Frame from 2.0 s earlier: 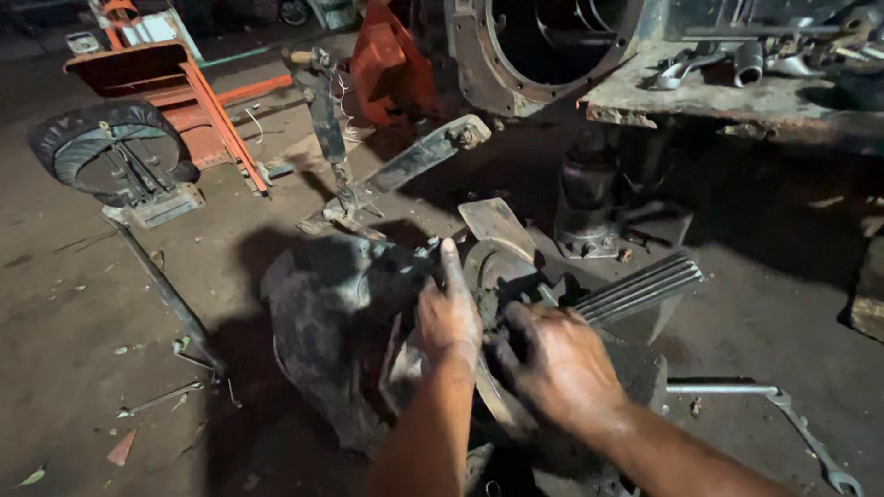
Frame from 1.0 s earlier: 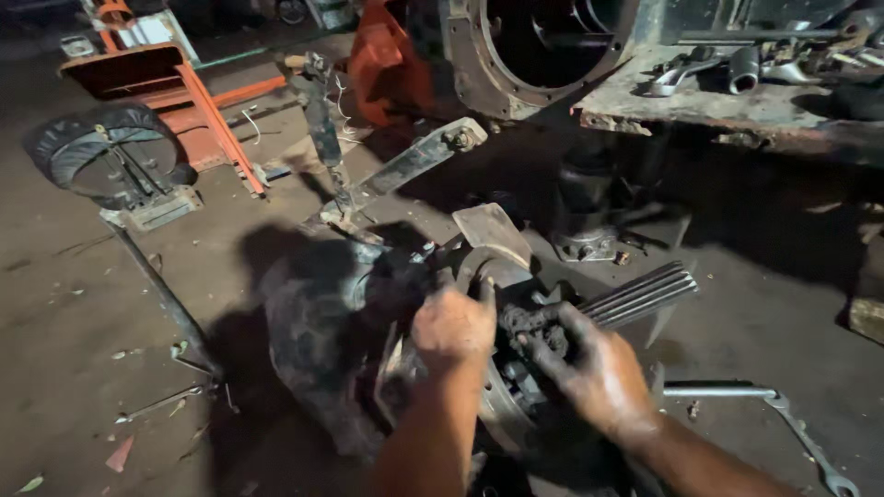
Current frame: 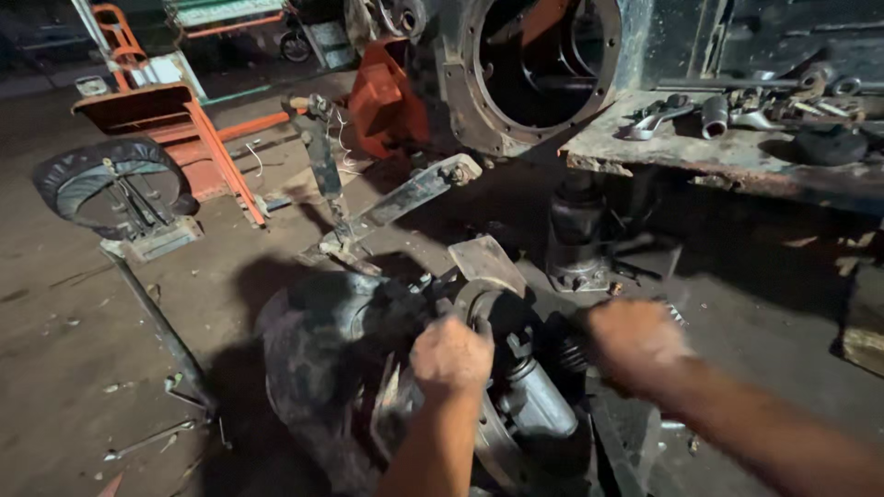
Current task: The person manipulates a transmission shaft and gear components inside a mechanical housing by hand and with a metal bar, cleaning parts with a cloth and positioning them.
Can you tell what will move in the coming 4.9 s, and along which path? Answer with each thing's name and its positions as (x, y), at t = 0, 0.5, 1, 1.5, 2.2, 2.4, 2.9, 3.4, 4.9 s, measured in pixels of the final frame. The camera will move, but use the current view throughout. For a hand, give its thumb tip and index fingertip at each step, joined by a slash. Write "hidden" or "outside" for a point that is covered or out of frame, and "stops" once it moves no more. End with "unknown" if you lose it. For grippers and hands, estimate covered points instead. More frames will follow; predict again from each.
dark greasy cloth rag: (580, 340) (473, 288) (493, 286) (532, 309) (617, 443) outside outside (591, 434) (543, 415)
left hand: (487, 320)/(456, 340) (484, 319)/(459, 337) (481, 329)/(440, 314) (484, 329)/(449, 315) (482, 368)/(465, 341) (495, 347)/(462, 351) (488, 330)/(448, 348) (488, 329)/(444, 335) (473, 323)/(444, 318)
right hand: (612, 356)/(619, 347) (487, 301)/(474, 276) (499, 299)/(493, 291) (536, 316)/(531, 314) (607, 447)/(614, 441) outside outside (594, 434)/(596, 420) (563, 430)/(557, 390)

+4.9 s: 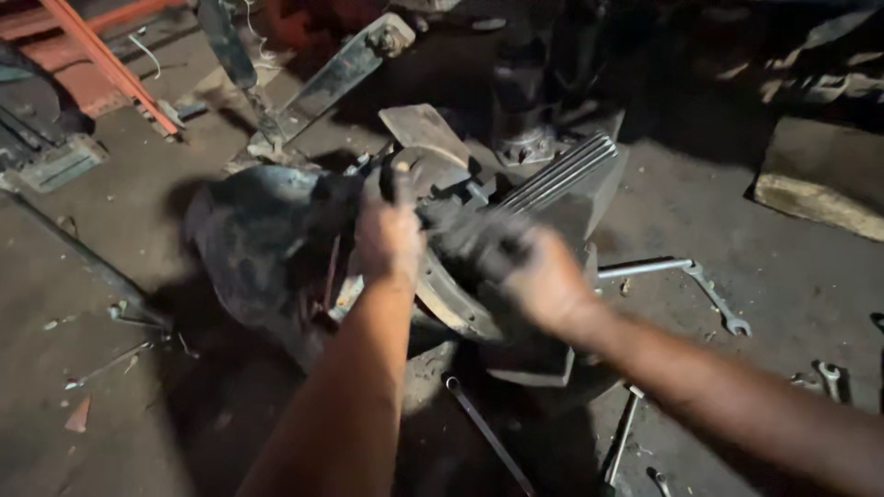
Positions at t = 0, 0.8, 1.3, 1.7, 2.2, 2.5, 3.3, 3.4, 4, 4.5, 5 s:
dark greasy cloth rag: (481, 243) (534, 326) (518, 327) (472, 222) (506, 250) (520, 203) (535, 208) (507, 235) (497, 248) (504, 236) (489, 240)
left hand: (405, 165)/(377, 169) (386, 158)/(371, 158) (387, 155)/(373, 159) (387, 161)/(373, 160) (387, 162)/(371, 152) (386, 163)/(376, 163) (384, 165)/(369, 163) (387, 169)/(378, 169) (382, 159)/(367, 152) (383, 154)/(367, 154) (389, 162)/(373, 159)
right hand: (499, 252)/(494, 220) (533, 357)/(514, 311) (533, 348)/(525, 295) (487, 232)/(495, 194) (514, 256)/(519, 244) (504, 225)/(518, 217) (538, 229)/(523, 222) (521, 227)/(521, 219) (498, 258)/(518, 206) (510, 253)/(510, 204) (513, 252)/(515, 192)

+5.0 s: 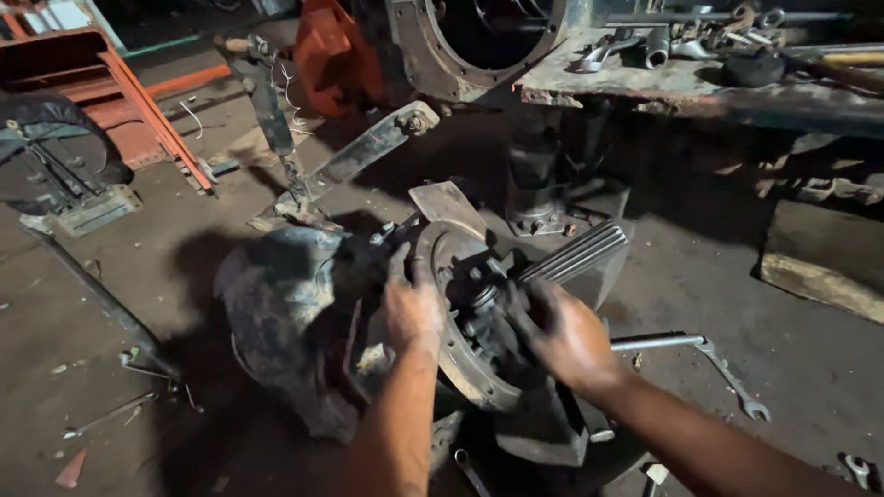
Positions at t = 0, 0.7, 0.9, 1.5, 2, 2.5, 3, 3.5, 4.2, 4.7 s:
dark greasy cloth rag: (511, 320) (521, 331) (532, 329) (514, 326) (539, 341) (525, 327) (528, 320) (535, 289) (539, 372) (531, 275)
right hand: (534, 332)/(536, 276) (528, 330)/(539, 289) (538, 325)/(537, 289) (509, 310)/(514, 280) (527, 330)/(539, 291) (522, 318)/(538, 303) (519, 303)/(539, 285) (540, 317)/(552, 293) (551, 393)/(520, 359) (555, 314)/(548, 302)

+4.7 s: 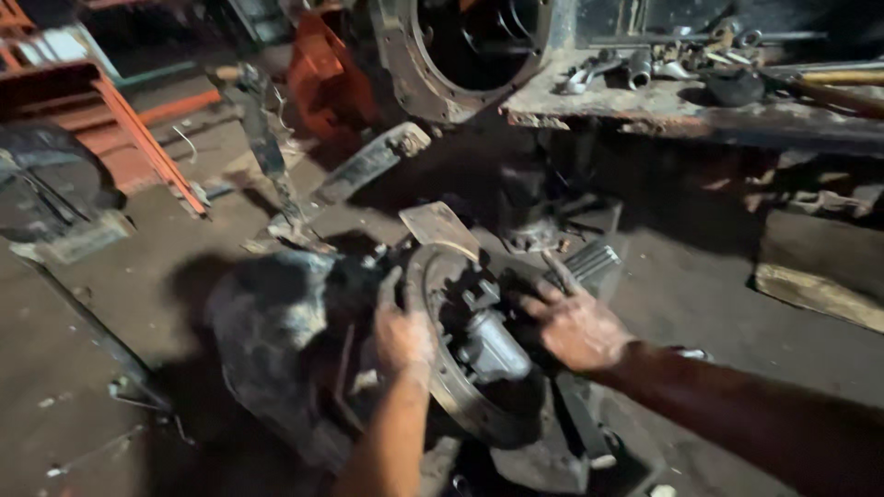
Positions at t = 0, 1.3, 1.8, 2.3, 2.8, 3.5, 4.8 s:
dark greasy cloth rag: (532, 301) (577, 240) (537, 286) (560, 245) (535, 294) (591, 245) (461, 293)
right hand: (558, 341)/(550, 328) (565, 262)/(586, 260) (563, 298)/(563, 282) (545, 282)/(581, 289) (522, 300)/(539, 286) (577, 268)/(627, 250) (476, 319)/(469, 282)

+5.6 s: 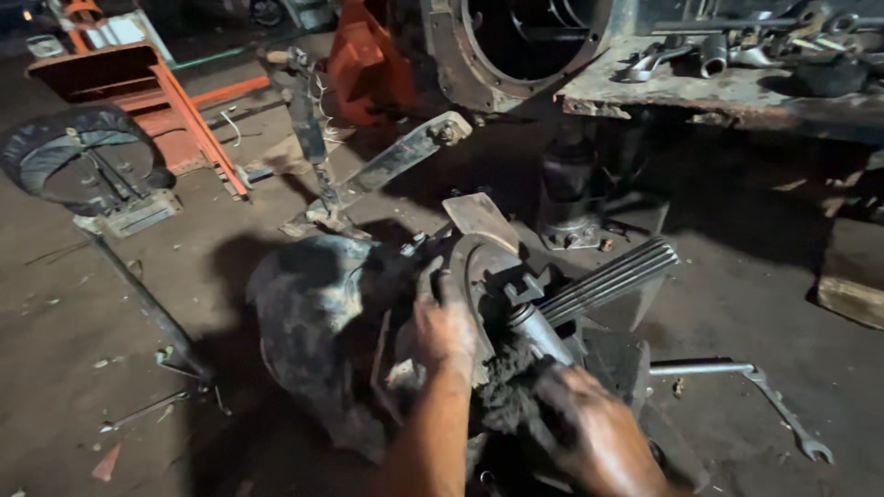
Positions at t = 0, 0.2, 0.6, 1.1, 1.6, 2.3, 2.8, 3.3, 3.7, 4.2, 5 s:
dark greasy cloth rag: (517, 395) (490, 330) (576, 436) (547, 430) (519, 411) (558, 429) (467, 269) (483, 287) (483, 302) (468, 278) (482, 301)
left hand: (446, 276)/(437, 264) (435, 280)/(437, 266) (460, 279)/(441, 271) (455, 273)/(438, 263) (457, 274)/(437, 261) (447, 282)/(431, 271) (437, 290)/(431, 294) (437, 293)/(428, 300) (436, 284)/(427, 299) (436, 279)/(420, 293) (439, 275)/(422, 295)
right hand: (534, 426)/(525, 377) (496, 377)/(493, 327) (613, 474)/(603, 416) (563, 465)/(562, 404) (521, 456)/(522, 404) (602, 446)/(596, 405) (494, 299)/(474, 260) (490, 305)/(483, 278) (482, 318)/(477, 282) (474, 295)/(465, 266) (488, 326)/(481, 283)

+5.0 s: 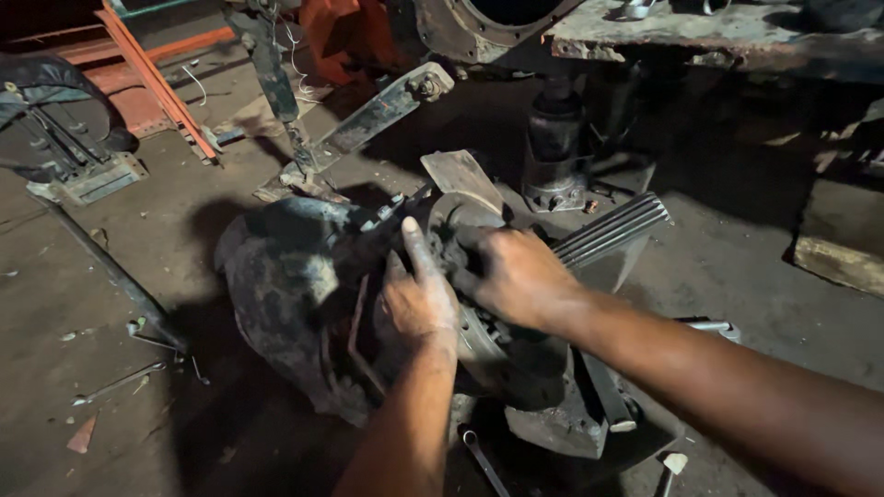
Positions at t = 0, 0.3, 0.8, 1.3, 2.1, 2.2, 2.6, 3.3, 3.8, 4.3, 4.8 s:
dark greasy cloth rag: (459, 251) (450, 228) (446, 232) (432, 221) (442, 221) (457, 240) (499, 345) (585, 401) (592, 330) (558, 406) (604, 402)
left hand: (411, 224)/(398, 248) (411, 228)/(400, 249) (410, 226)/(398, 248) (407, 230)/(403, 244) (411, 229)/(388, 253) (408, 230)/(389, 255) (445, 236)/(421, 245) (454, 226)/(413, 237) (444, 222)/(420, 261) (454, 220)/(415, 239) (442, 221)/(410, 232)
right hand: (465, 276)/(458, 232) (448, 242)/(454, 206) (446, 247)/(447, 205) (424, 236)/(421, 215) (440, 229)/(451, 219) (446, 259)/(454, 245) (520, 371)/(509, 343) (589, 431)/(565, 388) (606, 326)/(607, 314) (539, 410)/(529, 390) (621, 394)/(595, 361)

